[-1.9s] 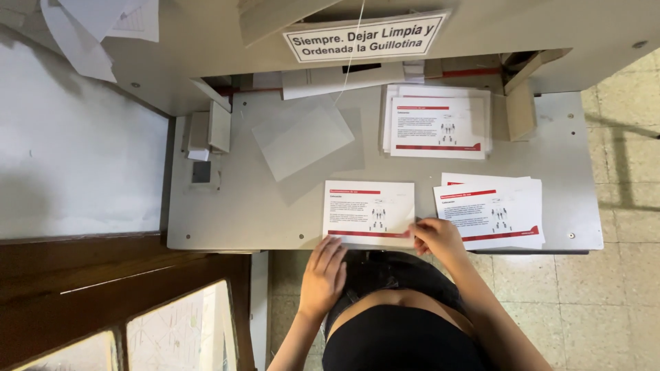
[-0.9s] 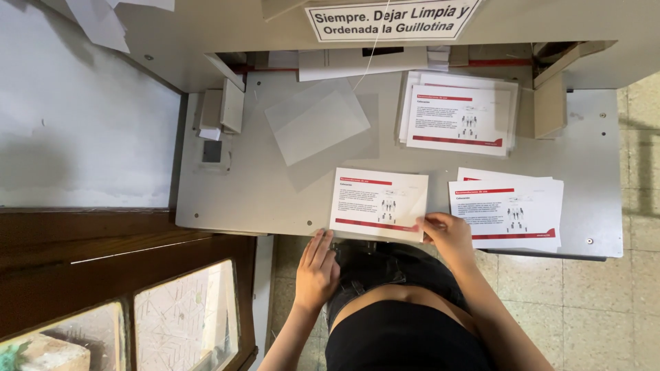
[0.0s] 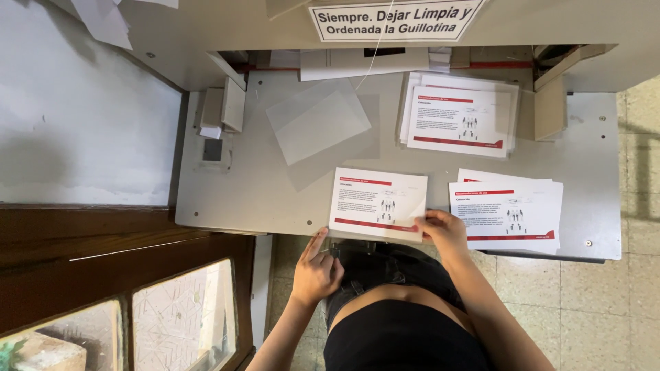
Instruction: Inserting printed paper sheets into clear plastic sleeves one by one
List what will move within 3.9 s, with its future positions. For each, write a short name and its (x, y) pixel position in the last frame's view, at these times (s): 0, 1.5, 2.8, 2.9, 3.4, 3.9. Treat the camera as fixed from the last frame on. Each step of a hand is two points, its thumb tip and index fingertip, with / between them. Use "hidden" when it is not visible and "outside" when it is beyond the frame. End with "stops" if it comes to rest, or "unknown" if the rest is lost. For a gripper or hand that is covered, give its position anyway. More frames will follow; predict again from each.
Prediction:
printed sheet in clear plastic sleeve: (378, 205) (379, 203) (381, 203) (381, 203) (381, 203) (439, 179)
left hand: (337, 259)/(331, 263) (337, 256)/(335, 264) (392, 254)/(417, 231) (389, 252)/(420, 236) (388, 242)/(377, 206) (353, 203)/(348, 181)
right hand: (414, 220)/(420, 214) (412, 218)/(425, 212) (441, 237)/(441, 233) (444, 247)/(443, 246) (426, 246)/(426, 248) (485, 197)/(487, 194)

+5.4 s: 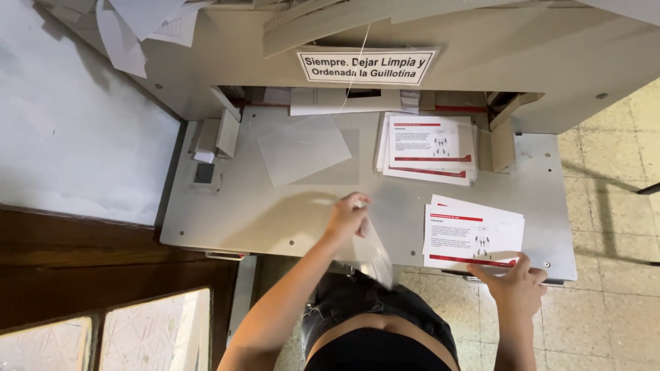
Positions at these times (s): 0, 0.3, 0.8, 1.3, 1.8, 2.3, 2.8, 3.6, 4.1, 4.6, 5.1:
clear plastic sleeve: (366, 239) (353, 231) (344, 242) (327, 239) (349, 236) (348, 243) (344, 240) (341, 235) (340, 225) (364, 226) (356, 218)
printed sheet with red stripes: (473, 238) (473, 238) (473, 238) (472, 239) (474, 238) (473, 239) (472, 240) (446, 262) (460, 235) (398, 232) (369, 225)
left hand: (363, 210)/(370, 203) (353, 206)/(351, 205) (327, 218)/(327, 218) (306, 216)/(310, 212) (344, 219)/(352, 212) (339, 238)/(319, 212) (324, 249)/(304, 240) (312, 245)/(304, 240) (296, 234)/(293, 222) (338, 231)/(336, 216) (356, 230)/(361, 209)
right hand: (465, 269)/(523, 259) (467, 273)/(520, 262) (476, 262)/(525, 259) (482, 260)/(517, 262) (503, 264)/(526, 252) (424, 265)/(441, 238) (442, 260)/(442, 248) (479, 276)/(480, 280) (489, 268)/(488, 263) (431, 251)/(432, 241) (398, 232)/(401, 231)

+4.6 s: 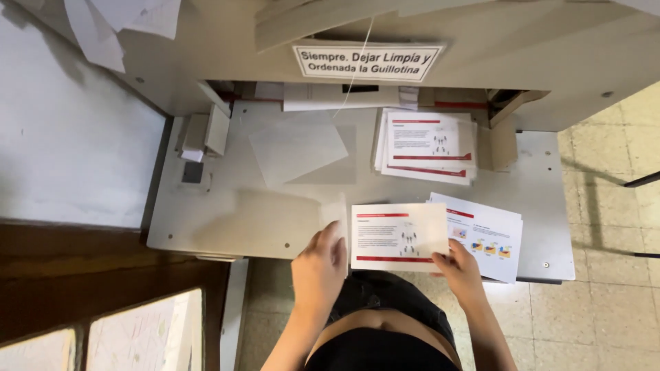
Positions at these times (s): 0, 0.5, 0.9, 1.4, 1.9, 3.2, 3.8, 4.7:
clear plastic sleeve: (366, 235) (357, 226) (355, 226) (354, 229) (354, 229) (352, 231) (354, 230) (357, 230)
printed sheet with red stripes: (399, 237) (370, 229) (372, 228) (369, 228) stops
left hand: (339, 241)/(336, 224) (358, 238)/(363, 216) (364, 244)/(359, 218) (374, 253)/(374, 216) (376, 247)/(382, 233) (377, 262)/(378, 227) (381, 264)/(382, 227) (381, 268)/(390, 230)
right hand: (433, 256)/(434, 245) (398, 236)/(401, 235) (400, 235)/(403, 234) (396, 236)/(400, 236) (394, 236)/(397, 235) (391, 236)/(396, 237) (398, 240)/(400, 237) (400, 244)/(398, 236)

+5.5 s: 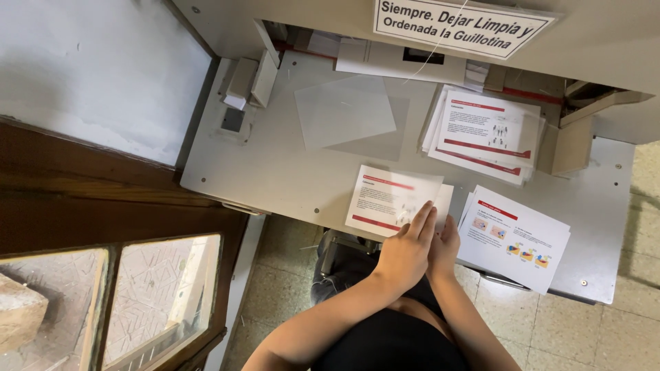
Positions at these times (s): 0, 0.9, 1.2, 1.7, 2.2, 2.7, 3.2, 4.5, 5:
left hand: (419, 243)/(432, 209) (419, 244)/(431, 208) (420, 243)/(432, 207) (421, 245)/(433, 208) (419, 246)/(431, 208) (420, 244)/(435, 207) (417, 243)/(434, 212) (480, 259)/(491, 265) unknown
right hand: (433, 228)/(431, 223) (428, 224)/(430, 223) (429, 223)/(431, 221) (430, 224)/(432, 220) (429, 220)/(432, 218) (430, 221)/(433, 219) (435, 223)/(441, 207) stops

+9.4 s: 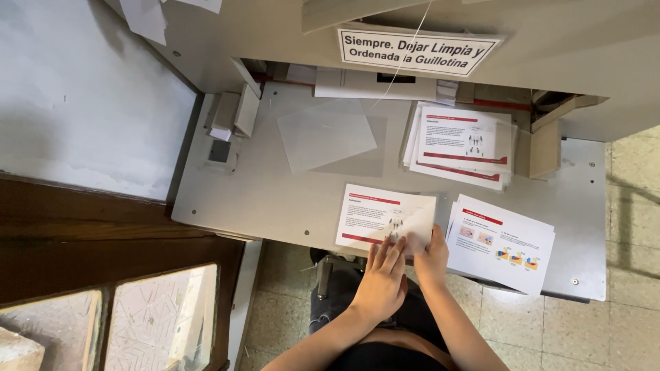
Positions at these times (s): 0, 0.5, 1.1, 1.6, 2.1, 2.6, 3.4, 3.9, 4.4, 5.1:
clear plastic sleeve: (387, 220) (387, 221) (387, 220) (387, 220) (386, 221) (387, 220) (387, 221) (390, 220) (390, 220) (392, 239)
printed sheet with red stripes: (387, 220) (387, 221) (387, 220) (387, 220) (387, 220) (387, 220) (387, 221) (390, 220) (390, 220) (392, 239)
left hand: (400, 277)/(404, 251) (400, 279)/(402, 250) (400, 282)/(407, 250) (403, 282)/(408, 251) (403, 283)/(407, 252) (403, 283)/(408, 251) (407, 291)/(409, 269) (410, 298)/(427, 263) (414, 292)/(416, 274) (391, 285)/(402, 279)
right hand: (411, 234)/(419, 227) (411, 234)/(418, 227) (412, 235)/(419, 228) (412, 234)/(420, 227) (411, 234)/(427, 219) (411, 233)/(435, 210) (428, 244)/(447, 227) (443, 276)/(440, 266) (451, 283)/(437, 286) (425, 260)/(419, 261)

